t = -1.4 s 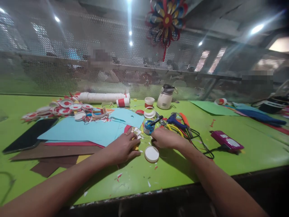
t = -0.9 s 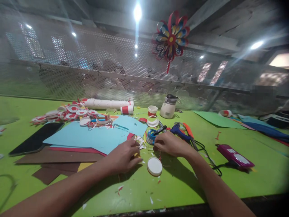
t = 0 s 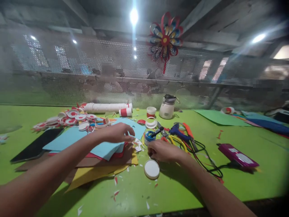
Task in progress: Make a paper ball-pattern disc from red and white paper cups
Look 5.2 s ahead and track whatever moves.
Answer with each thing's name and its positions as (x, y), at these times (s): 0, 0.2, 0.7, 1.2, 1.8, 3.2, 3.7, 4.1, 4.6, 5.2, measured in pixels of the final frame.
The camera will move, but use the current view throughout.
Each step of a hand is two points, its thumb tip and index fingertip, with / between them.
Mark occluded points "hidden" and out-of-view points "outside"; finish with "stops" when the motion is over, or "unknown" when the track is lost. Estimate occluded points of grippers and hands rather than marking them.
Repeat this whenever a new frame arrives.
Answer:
curved red paper cup piece: (141, 122) (141, 122) (142, 123) (138, 114) (118, 125) hidden (107, 134) stops
red and white paper cup: (151, 124) (151, 124) (151, 124) (151, 124) (151, 124) (151, 124) (151, 124) (151, 124) (153, 121) (163, 108)
left hand: (133, 140)/(135, 138) (139, 121)/(138, 121) (144, 117)/(143, 116) (140, 112)/(137, 113) (118, 123)/(118, 120) (116, 126)/(116, 129) (139, 150)/(139, 146) (137, 149)/(137, 152) (137, 152)/(139, 155) (137, 152)/(139, 155)
right hand: (154, 156)/(151, 156) (154, 157)/(151, 155) (155, 156)/(154, 158) (153, 151)/(150, 153) (148, 142)/(145, 141) (145, 143)/(141, 142) (139, 147)/(135, 142) (151, 126)/(150, 125) (154, 116)/(154, 115) (162, 107)/(161, 107)

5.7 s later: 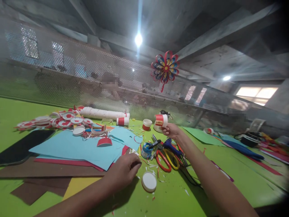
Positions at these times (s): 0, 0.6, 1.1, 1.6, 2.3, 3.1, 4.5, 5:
red and white paper cup: (161, 121) (158, 122) (150, 131) (148, 135) stops
red and white paper cup: (147, 125) (147, 125) (147, 125) (147, 125) (146, 124) (147, 124) (141, 136) (125, 134)
left hand: (139, 164)/(140, 168) (140, 164)/(141, 169) (141, 167)/(141, 173) (141, 170)/(142, 175) (134, 153)/(133, 157) (113, 152)/(117, 153) (127, 144)/(130, 143) (125, 132)/(117, 138)
right hand: (160, 122)/(158, 123) (159, 124)/(159, 124) (153, 130)/(153, 130) (150, 123)/(150, 122) (148, 125)/(148, 124) (147, 120)/(148, 118) (142, 123)/(140, 125) (128, 119)/(129, 127)

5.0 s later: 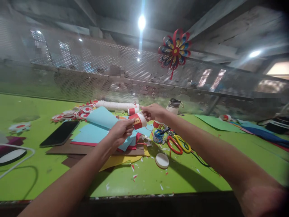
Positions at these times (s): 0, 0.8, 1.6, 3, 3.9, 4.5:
red and white paper cup: (138, 121) (145, 121) (148, 123) (145, 121) (150, 120) (151, 124)
left hand: (138, 119)/(131, 124) (139, 121)/(132, 126) (142, 123)/(132, 127) (147, 127)/(142, 131) (141, 134)/(146, 133) (150, 132)/(148, 138)
right hand: (139, 108)/(141, 115) (144, 114)/(149, 122) (145, 113)/(150, 121) (147, 114)/(146, 123) (156, 124)/(153, 121) (156, 117)/(149, 119)

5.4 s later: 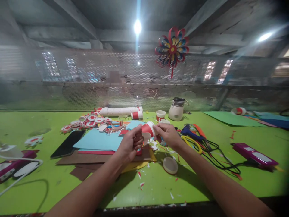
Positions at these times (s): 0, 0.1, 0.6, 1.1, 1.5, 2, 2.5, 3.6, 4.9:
red and white paper cup: (148, 131) (148, 131) (150, 130) (147, 127) (143, 120) (140, 120) (136, 119) (130, 116) (139, 110)
large scissors with red and yellow handles: (188, 142) (188, 142) (188, 142) (188, 142) (188, 142) (188, 142) (180, 142) hidden (145, 143)
left hand: (143, 126)/(135, 136) (146, 129)/(137, 136) (147, 130)/(139, 137) (147, 129)/(141, 135) (144, 125)/(136, 132) (140, 125)/(133, 127) (137, 122)/(130, 128) (129, 118)/(123, 126) (143, 114)/(138, 123)
right hand: (153, 126)/(154, 135) (153, 126)/(155, 135) (155, 125)/(160, 137) (154, 127)/(155, 136) (168, 128)/(165, 130) (192, 138)/(192, 141) (183, 144)/(181, 135) unknown

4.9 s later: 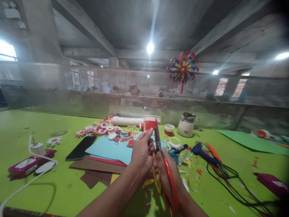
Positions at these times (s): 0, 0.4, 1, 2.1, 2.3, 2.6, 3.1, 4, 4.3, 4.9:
red and white paper cup: (151, 124) (152, 126) (150, 129) (157, 132) (155, 130) (157, 131) (157, 131) (163, 135) stops
large scissors with red and yellow handles: (160, 157) (160, 157) (159, 158) (202, 188) (202, 187) (199, 183) hidden (197, 175) (197, 174) (200, 179)
left hand: (155, 128)/(150, 136) (157, 130)/(151, 138) (151, 131)/(146, 140) (157, 136)/(151, 141) (156, 136)/(149, 140) (156, 136)/(149, 140) (157, 137)/(150, 141) (162, 140)/(156, 145) stops

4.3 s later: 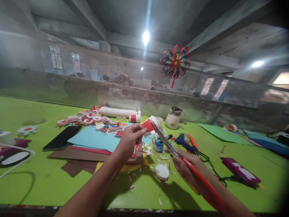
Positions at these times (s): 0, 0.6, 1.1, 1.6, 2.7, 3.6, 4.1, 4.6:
red and white paper cup: (150, 125) (150, 123) (149, 124) (151, 134) (158, 135) (152, 131) (152, 153) (152, 153)
large scissors with red and yellow handles: (176, 154) (177, 156) (180, 160) (187, 166) (182, 168) (175, 160) (178, 143) (183, 154)
small red paper cutout: hidden hidden hidden hidden hidden hidden (140, 130) (143, 136)
left hand: (149, 129)/(143, 134) (149, 129)/(142, 132) (146, 128)/(140, 133) (148, 135)/(145, 138) (153, 141)/(150, 144) (149, 136)/(145, 139) (141, 127)/(133, 132) (142, 133)/(139, 136)
right hand: (171, 157)/(163, 153) (172, 158)/(168, 162) (180, 164)/(169, 166) (193, 172)/(188, 187) (185, 171)/(190, 192) (169, 162)/(167, 166) (172, 144)/(174, 149) (182, 152)/(184, 152)

